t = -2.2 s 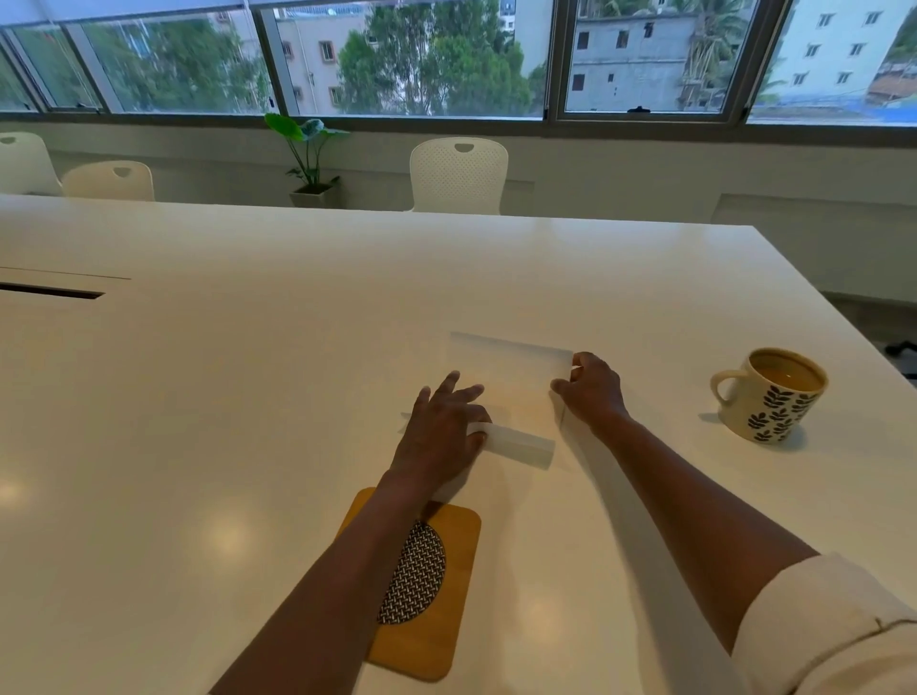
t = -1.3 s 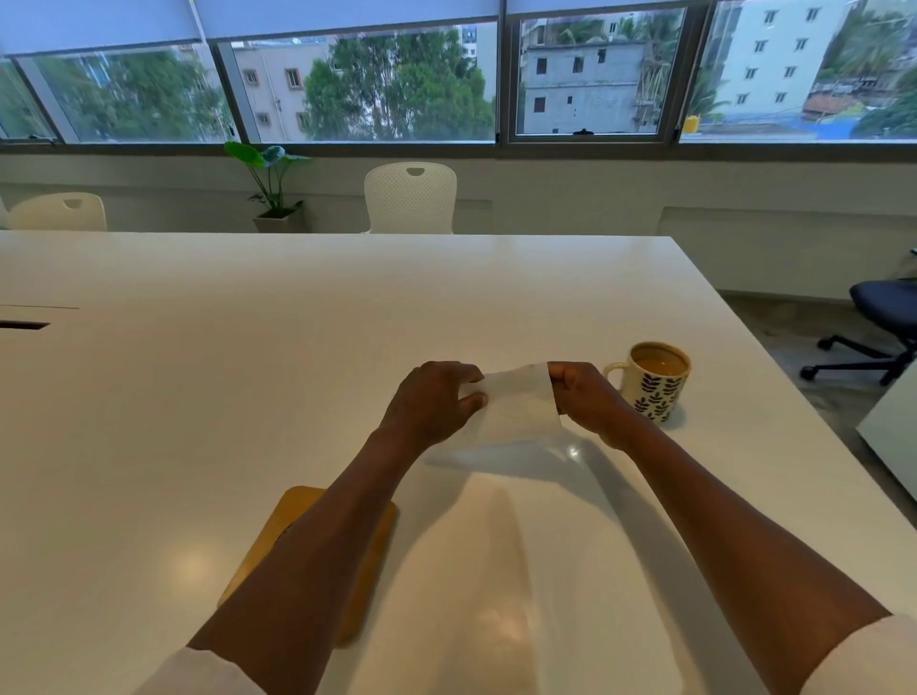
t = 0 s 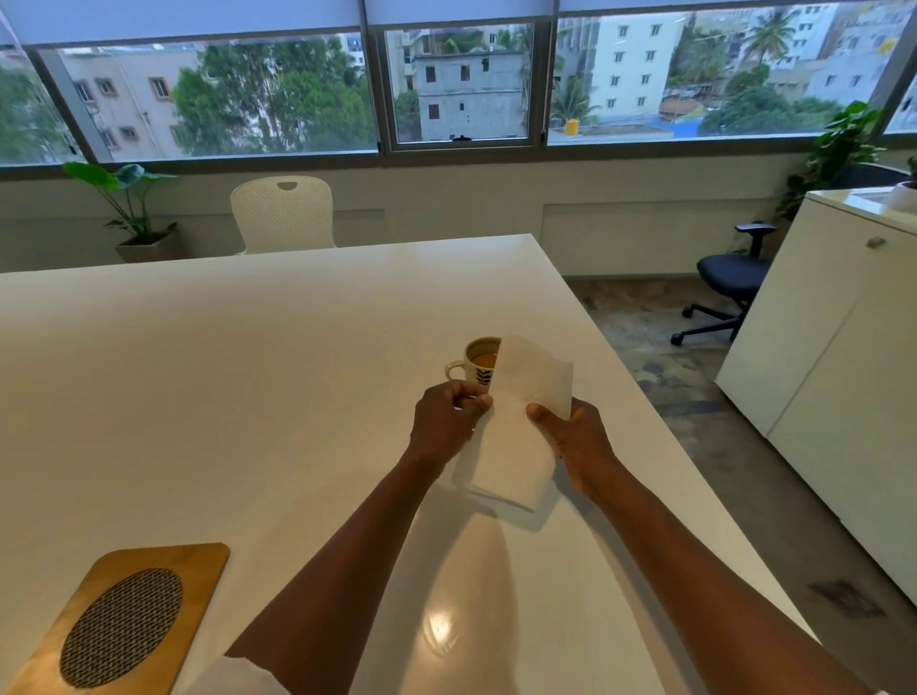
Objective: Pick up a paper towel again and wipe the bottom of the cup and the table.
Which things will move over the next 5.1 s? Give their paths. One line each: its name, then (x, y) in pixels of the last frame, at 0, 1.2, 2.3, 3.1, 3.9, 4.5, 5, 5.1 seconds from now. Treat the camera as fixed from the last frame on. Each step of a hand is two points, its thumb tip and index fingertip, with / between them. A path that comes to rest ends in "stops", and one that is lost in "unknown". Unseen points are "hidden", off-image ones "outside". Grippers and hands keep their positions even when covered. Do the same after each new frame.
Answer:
white paper towel: (516, 423) (555, 413) (534, 404) (493, 409) (432, 426) (490, 414) (503, 377) (497, 382)
leaf-patterned mug: (483, 361) (492, 375) (501, 336) (489, 353) (462, 347) (449, 354) (452, 364) (452, 362)
left hand: (488, 399)/(486, 396) (455, 349)/(461, 379) (449, 301)/(463, 327) (434, 320)/(448, 346) (403, 313)/(417, 338) (389, 323)/(399, 351) stops
right hand: (528, 407)/(536, 401) (574, 400)/(575, 387) (571, 372)/(558, 367) (539, 374)/(509, 360) (445, 396)/(429, 378) (493, 392)/(475, 384) (500, 358)/(500, 339) (499, 361)/(495, 341)

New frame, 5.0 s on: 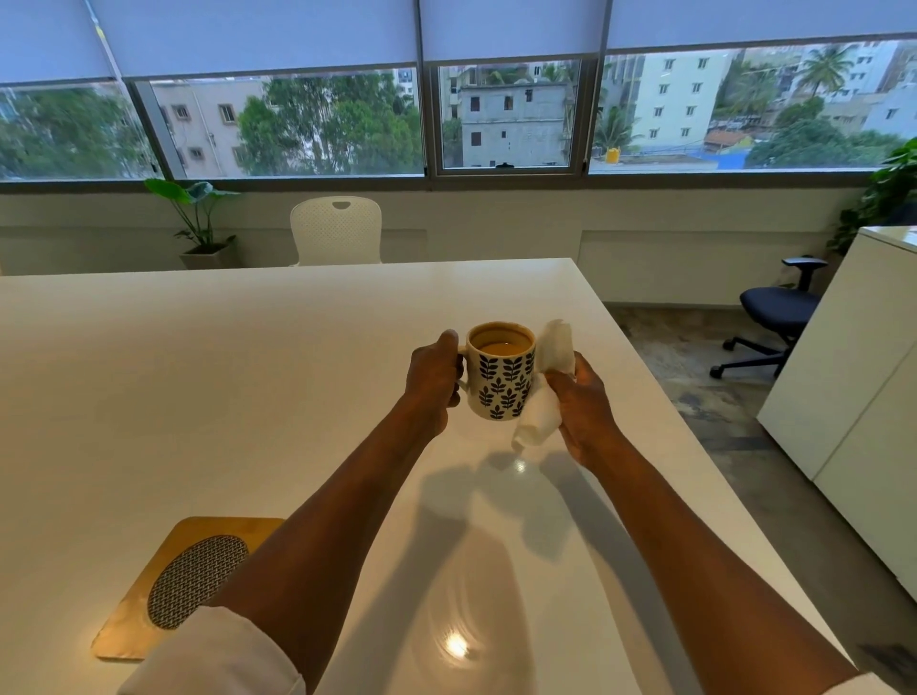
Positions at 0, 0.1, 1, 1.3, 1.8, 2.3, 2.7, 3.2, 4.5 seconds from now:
white paper towel: (546, 387) (540, 391) (491, 433) (542, 404) (536, 407) (544, 401) (537, 396) (502, 395) (575, 429)
leaf-patterned mug: (500, 371) (500, 369) (479, 368) (469, 367) (460, 362) (457, 366) (458, 367) (450, 368) (453, 383)
left hand: (449, 335)/(455, 362) (448, 335)/(456, 361) (425, 336)/(437, 363) (416, 338)/(426, 365) (411, 338)/(420, 362) (410, 343)/(419, 364) (411, 344)/(421, 366) (403, 344)/(414, 367) (407, 359)/(418, 383)
right hand: (544, 368)/(544, 351) (543, 372)/(540, 353) (519, 440)/(496, 420) (565, 416)/(553, 389) (541, 419)/(549, 409) (538, 416)/(570, 401) (530, 413)/(543, 389) (487, 425)/(499, 395) (584, 454)/(584, 427)

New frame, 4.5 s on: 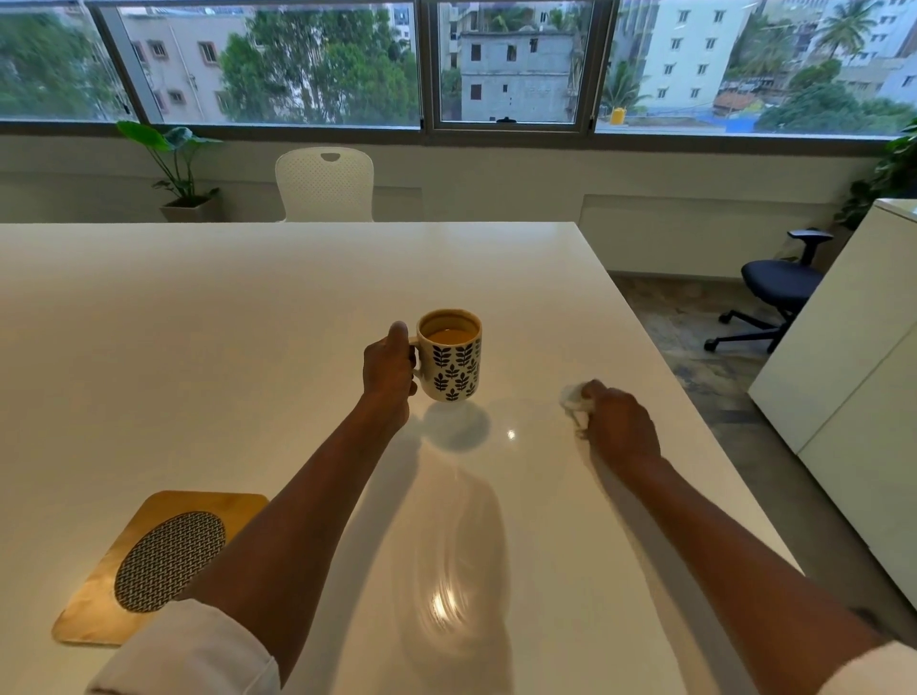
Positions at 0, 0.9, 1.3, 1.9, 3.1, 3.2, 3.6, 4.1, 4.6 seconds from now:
white paper towel: (576, 406) (443, 435) (482, 481) (568, 405) (572, 381) (571, 380) (571, 387) (573, 396) (478, 480)
leaf-patterned mug: (449, 355) (433, 344) (446, 355) (470, 361) (519, 366) stops
left hand: (398, 327)/(410, 354) (383, 319)/(392, 345) (396, 328)/(405, 355) (419, 334)/(426, 362) (479, 337)/(482, 362) (480, 336)/(484, 361) (470, 331)/(486, 363) (412, 417)/(406, 393) (393, 452)/(385, 426)
right hand: (584, 432)/(585, 404) (451, 457)/(441, 441) (504, 494)/(482, 487) (582, 421)/(576, 415) (587, 388)/(576, 392) (587, 390)/(575, 394) (589, 398)/(576, 400) (555, 422)/(571, 414) (473, 544)/(472, 528)

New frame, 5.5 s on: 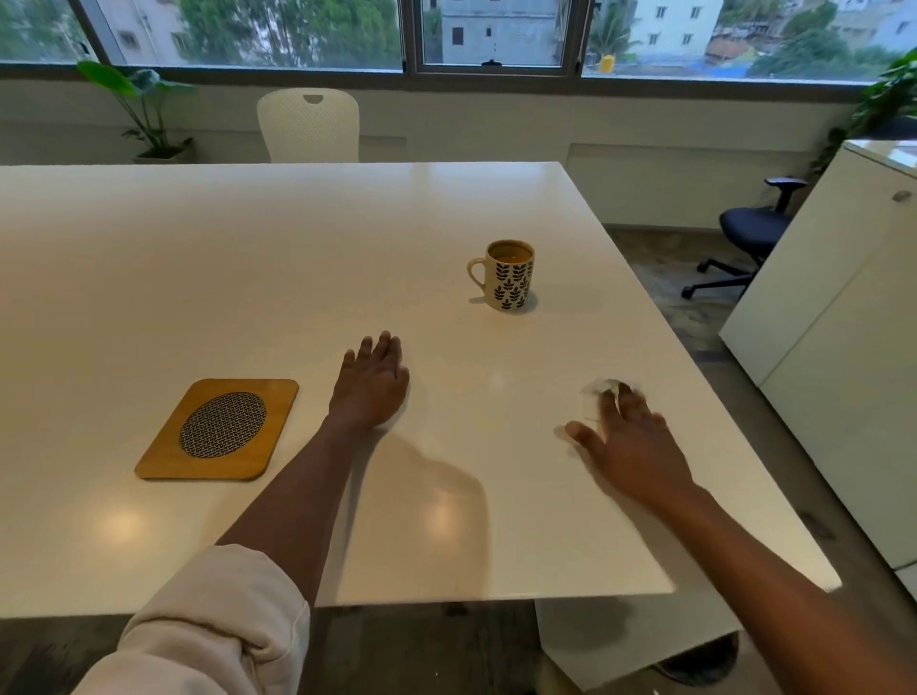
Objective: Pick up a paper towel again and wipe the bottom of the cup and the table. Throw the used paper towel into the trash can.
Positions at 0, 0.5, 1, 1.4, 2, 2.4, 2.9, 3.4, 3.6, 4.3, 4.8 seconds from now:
white paper towel: (608, 390) (404, 395) (574, 372) (441, 468) (612, 418) (685, 443) (773, 473) (792, 526) (750, 557) (698, 613) (684, 634)
left hand: (399, 366)/(393, 338) (383, 336)/(378, 335) (378, 352)/(374, 340) (398, 349)/(391, 345) (578, 459)/(578, 401) (708, 490)/(716, 435) (899, 500)/(909, 468) (906, 534)/outside (844, 545)/(872, 534) (763, 576)/(763, 563) (735, 580)/(728, 561)
right hand: (573, 427)/(608, 394) (365, 445)/(398, 393) (529, 406)/(566, 382) (446, 519)/(429, 470) (621, 452)/(615, 421) (718, 476)/(736, 443) (885, 504)/(885, 458) outside (876, 548)/(881, 539) (786, 593)/(794, 596) (776, 592)/(779, 590)

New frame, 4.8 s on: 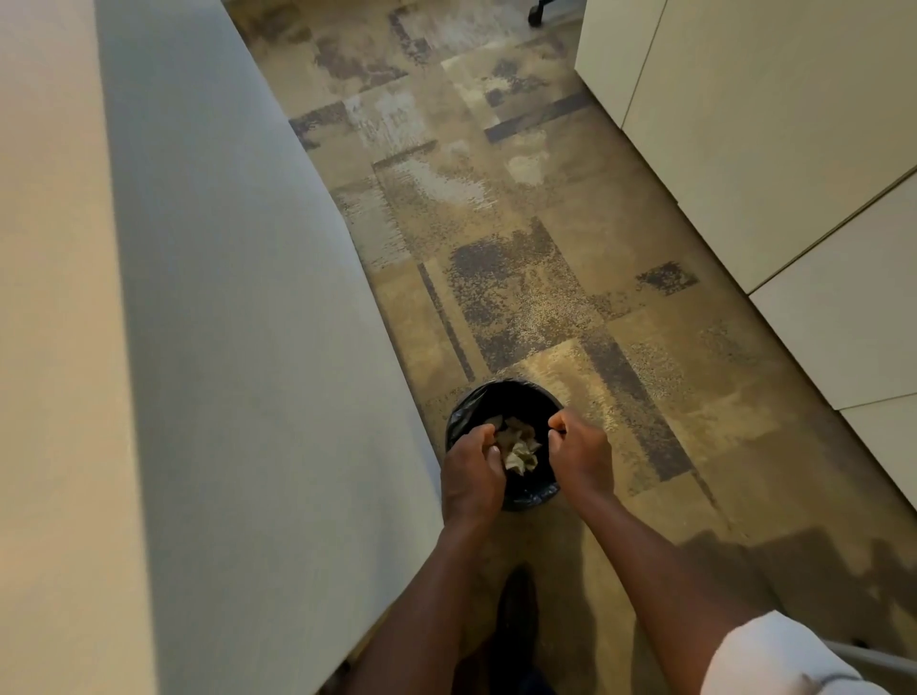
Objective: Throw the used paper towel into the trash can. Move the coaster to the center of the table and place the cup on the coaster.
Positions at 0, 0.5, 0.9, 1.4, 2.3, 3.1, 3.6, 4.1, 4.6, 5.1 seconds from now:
left hand: (495, 447)/(491, 421) (503, 427)/(496, 395) (529, 384)/(498, 317) (238, 149)/outside unknown
right hand: (554, 434)/(553, 433) (548, 396)/(553, 386) (563, 332)/(572, 316) outside unknown

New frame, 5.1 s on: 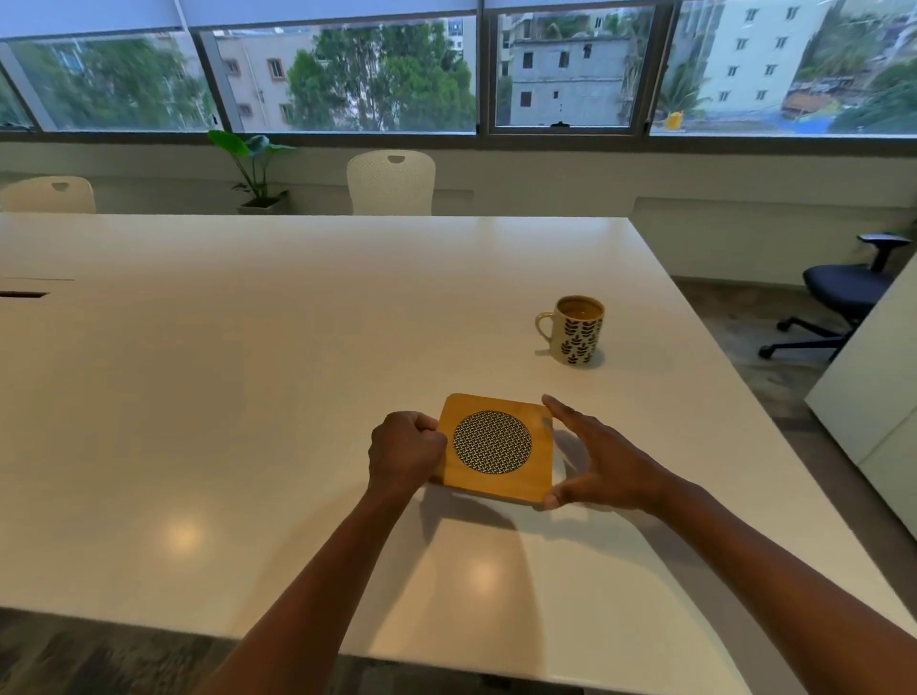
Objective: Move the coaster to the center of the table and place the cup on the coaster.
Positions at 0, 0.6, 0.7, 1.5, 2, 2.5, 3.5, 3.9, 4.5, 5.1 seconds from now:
leaf-patterned mug: (576, 330) (576, 330) (576, 330) (576, 330) (576, 330) (576, 330) (577, 330) (576, 330) (572, 333) (568, 403)
square wooden coaster with patterned circle: (491, 443) (568, 453) stops
left hand: (437, 434)/(436, 424) (513, 443)/(512, 436) (514, 443)/(511, 435) (552, 504)/(511, 431) (548, 493)/(514, 431) (513, 391)/(509, 374) (547, 310)/(552, 328) (543, 300)/(548, 328) (533, 302)/(538, 330) (523, 364)/(531, 407)
right hand: (538, 501)/(545, 395) (632, 512)/(615, 400) (632, 512)/(615, 401) (619, 514)/(620, 420) (617, 508)/(618, 424) (640, 408)/(642, 382) (630, 403)/(637, 378) stops

